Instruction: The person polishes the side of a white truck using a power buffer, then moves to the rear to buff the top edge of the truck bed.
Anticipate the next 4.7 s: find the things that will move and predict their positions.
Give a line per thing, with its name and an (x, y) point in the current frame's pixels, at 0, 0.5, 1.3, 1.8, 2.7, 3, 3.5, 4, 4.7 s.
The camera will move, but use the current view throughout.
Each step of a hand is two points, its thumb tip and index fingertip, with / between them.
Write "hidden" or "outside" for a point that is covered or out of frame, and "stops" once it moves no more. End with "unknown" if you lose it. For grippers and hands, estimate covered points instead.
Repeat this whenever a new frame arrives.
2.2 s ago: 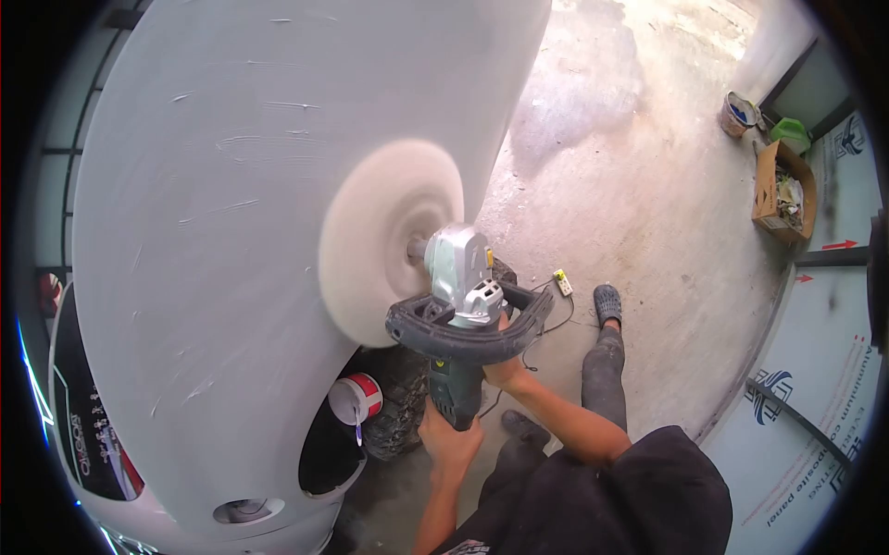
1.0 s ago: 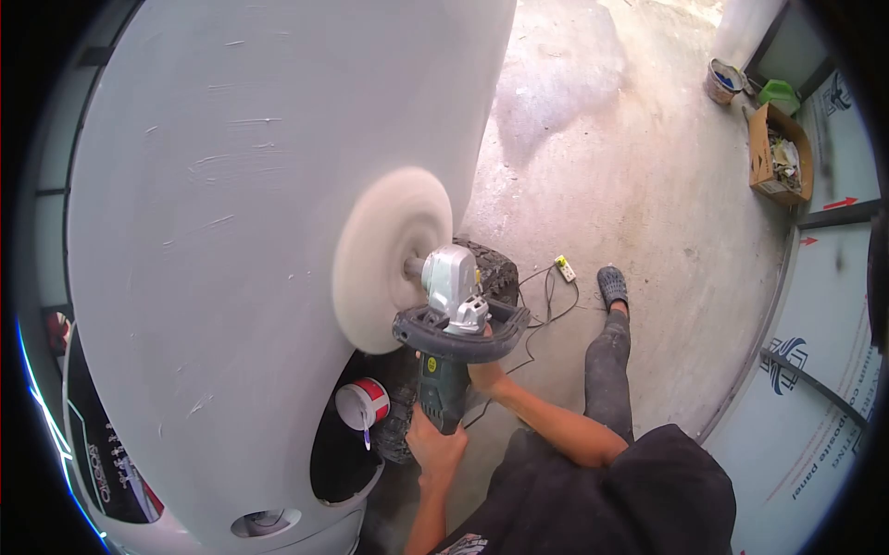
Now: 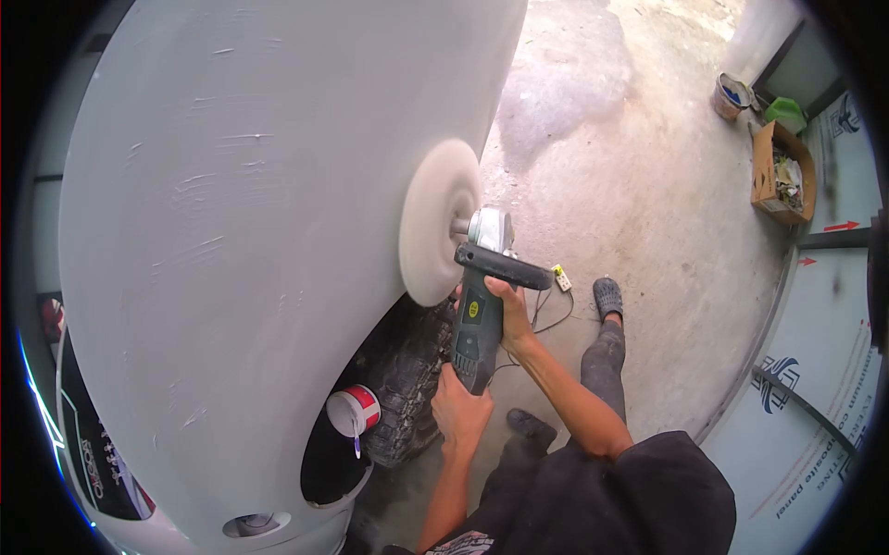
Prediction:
power buffer with round white pad: (475, 258) (418, 352) (422, 354) (446, 272) (422, 343) (469, 201) (514, 153) (450, 311) (490, 162)
left hand: (480, 385)/(455, 370) (444, 457)/(426, 443) (441, 462)/(417, 442) (471, 403)/(446, 382) (441, 454)/(422, 436) (486, 350)/(455, 328) (517, 273)/(488, 259) (454, 436)/(426, 423) (498, 328)/(465, 308)
right hand: (488, 280)/(472, 274) (422, 408)/(443, 384) (425, 408)/(443, 383) (441, 335)/(469, 303) (417, 397)/(440, 371) (470, 251)/(479, 233) (533, 148)/(507, 162) (451, 353)/(451, 342) (500, 180)/(485, 187)

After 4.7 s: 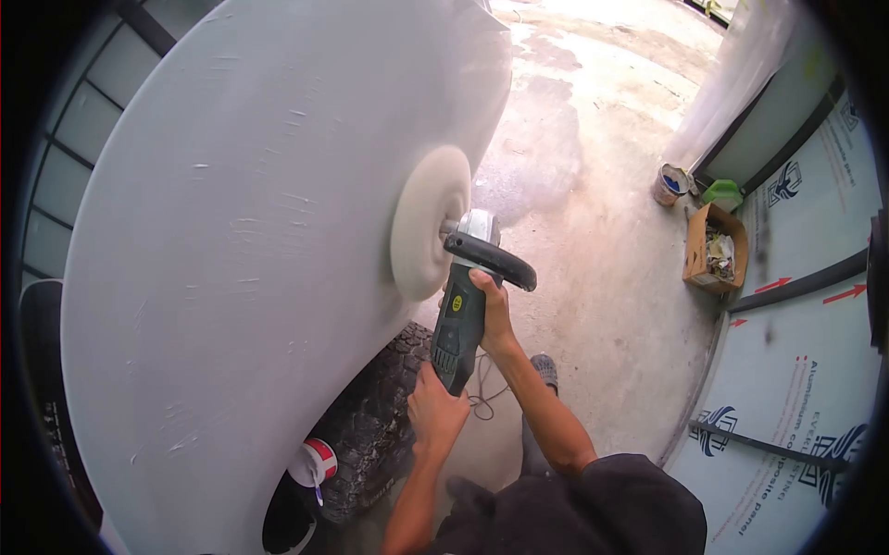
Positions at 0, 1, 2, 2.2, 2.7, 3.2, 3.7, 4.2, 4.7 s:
power buffer with round white pad: (465, 254) (436, 338) (360, 462) (383, 409) (354, 440) (360, 416) (320, 478) (341, 426) (307, 487)
left hand: (460, 387)/(434, 370) (451, 454)/(425, 440) (404, 554)/(378, 543) (415, 522)/(386, 506) (391, 537)/(366, 520) (399, 526)/(373, 509) outside/(351, 552) (392, 533)/(362, 522) outside
right hand: (475, 270)/(458, 273) (447, 355)/(435, 356) (363, 512)/(381, 488) (385, 462)/(406, 434) (350, 495)/(370, 466) (365, 466)/(382, 443) (328, 528)/(340, 502) (348, 472)/(352, 449) (322, 535)/(341, 508)

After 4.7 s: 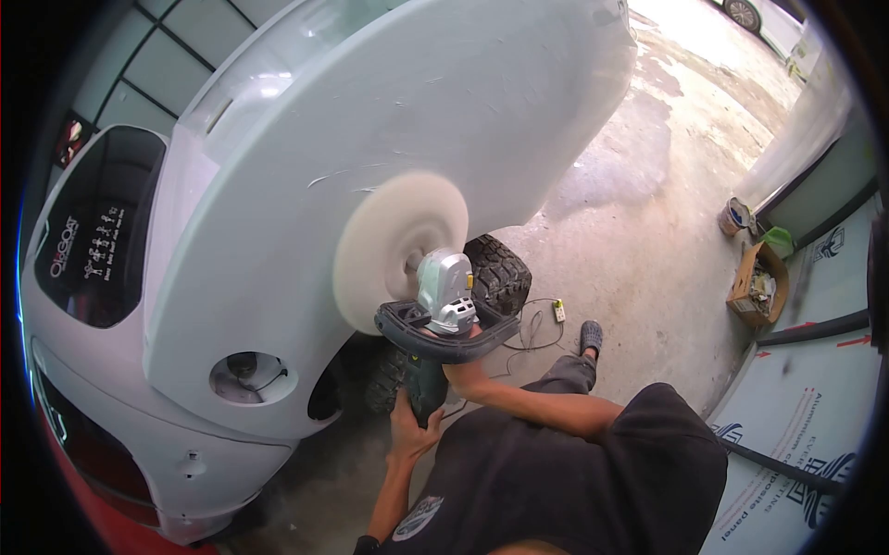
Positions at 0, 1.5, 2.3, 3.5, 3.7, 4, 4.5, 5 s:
power buffer with round white pad: (435, 289) (495, 239) (492, 231) (552, 177) (572, 160) (561, 162) (492, 223) (579, 130)
left hand: (443, 407)/(415, 385) (483, 358)/(467, 337) (483, 348)/(467, 325) (547, 278)/(528, 257) (563, 261)/(544, 239) (556, 268)/(538, 243) (483, 338)/(469, 310) (563, 238)/(547, 219)
right hand: (425, 341)/(454, 319) (489, 273)/(495, 260) (484, 268)/(498, 257) (553, 206)/(560, 197) (576, 182)/(578, 178) (561, 188)/(566, 182) (482, 259)/(503, 250) (576, 146)/(579, 143)

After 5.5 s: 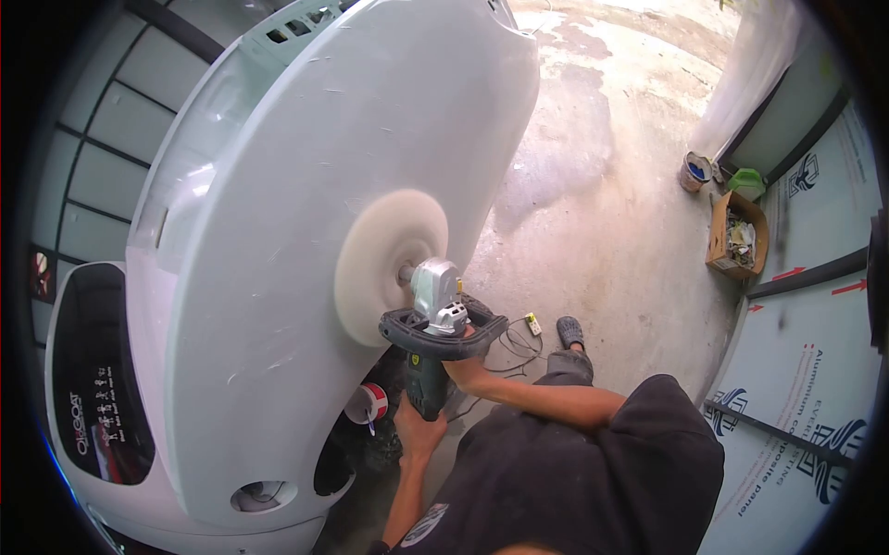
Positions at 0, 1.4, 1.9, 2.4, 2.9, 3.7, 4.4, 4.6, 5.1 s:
power buffer with round white pad: (426, 297) (433, 291) (472, 174) (396, 313) (459, 176) (392, 283) (462, 201) (414, 271) (447, 197)
left hand: (438, 405)/(419, 389) (444, 404)/(421, 387) (485, 310)/(461, 291) (433, 410)/(419, 395) (476, 310)/(456, 292) (437, 389)/(425, 373) (477, 328)/(456, 310) (442, 384)/(426, 363) (469, 332)/(448, 313)
right hand: (424, 339)/(435, 326) (437, 331)/(445, 318) (466, 206)/(474, 195) (386, 367)/(409, 336) (451, 215)/(459, 201) (380, 342)/(412, 306) (454, 240)/(465, 225) (406, 324)/(434, 297) (442, 241)/(452, 227)

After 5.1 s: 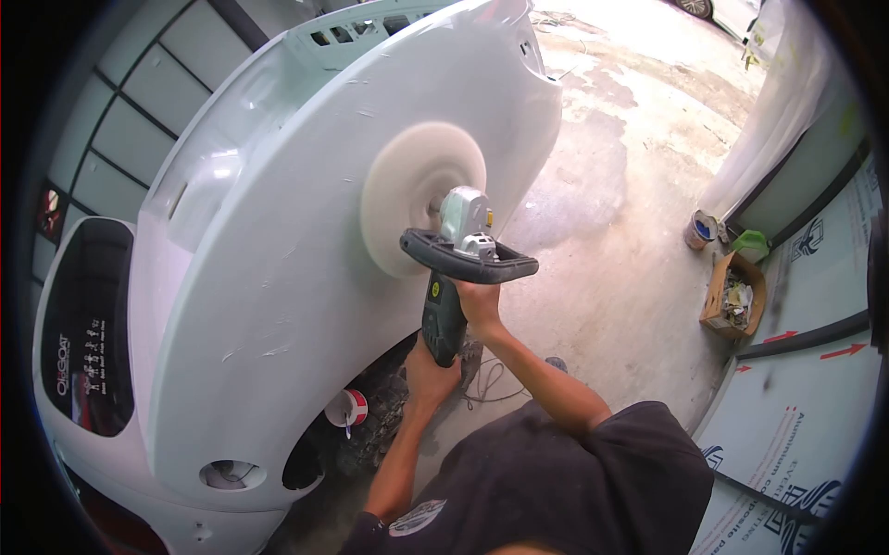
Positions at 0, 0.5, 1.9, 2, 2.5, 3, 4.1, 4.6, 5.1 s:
power buffer with round white pad: (453, 228) (473, 226) (393, 338) (379, 349) (449, 269) (381, 382) (400, 340) (329, 413) (338, 375)
left hand: (454, 354)/(438, 334) (462, 351)/(443, 333) (405, 433)/(393, 413) (400, 439)/(388, 423) (451, 383)/(434, 365) (418, 459)/(402, 447) (431, 435)/(419, 424) (394, 477)/(380, 470) (407, 451)/(394, 441)
right hand: (442, 267)/(453, 255) (464, 257)/(473, 248) (378, 383)/(405, 362) (367, 396)/(393, 373) (448, 306)/(453, 296) (374, 427)/(395, 403) (387, 394)/(414, 363) (327, 476)/(332, 447) (348, 444)/(343, 404)

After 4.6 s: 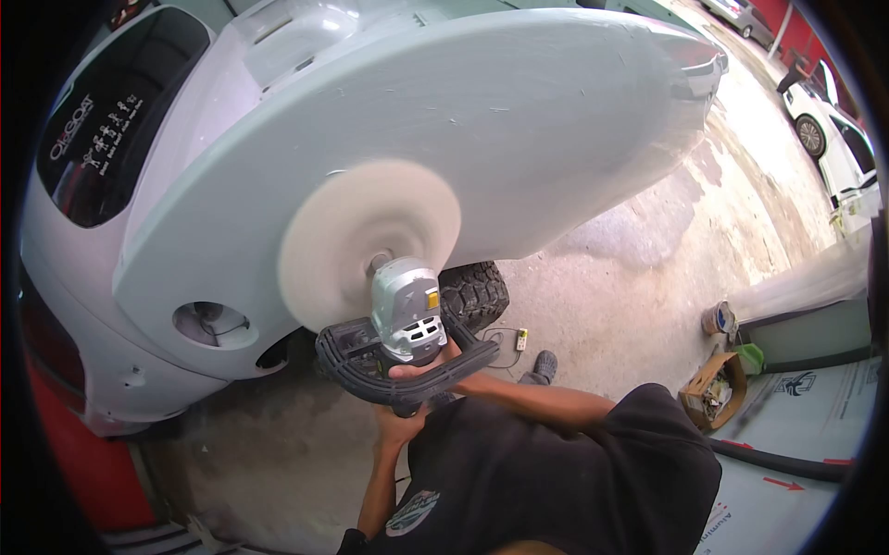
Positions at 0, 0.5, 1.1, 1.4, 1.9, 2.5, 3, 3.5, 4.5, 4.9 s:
power buffer with round white pad: (397, 298) (437, 261) (432, 259) (368, 290) (508, 227) (374, 284) (515, 220) (392, 287) (417, 303) (432, 275)
left hand: (422, 399)/(409, 385) (459, 376)/(449, 360) (453, 380)/(433, 358) (418, 396)/(394, 378) (487, 358)/(477, 342) (415, 396)/(397, 374) (485, 347)/(477, 328) (415, 392)/(402, 373) (424, 404)/(406, 383) (445, 392)/(419, 368)
right hand: (386, 373)/(392, 339) (432, 343)/(433, 295) (425, 331)/(421, 313) (375, 370)/(380, 308) (495, 289)/(484, 290) (372, 363)/(377, 316) (487, 293)/(488, 289) (386, 362)/(389, 320) (408, 365)/(408, 345) (427, 339)/(435, 309)

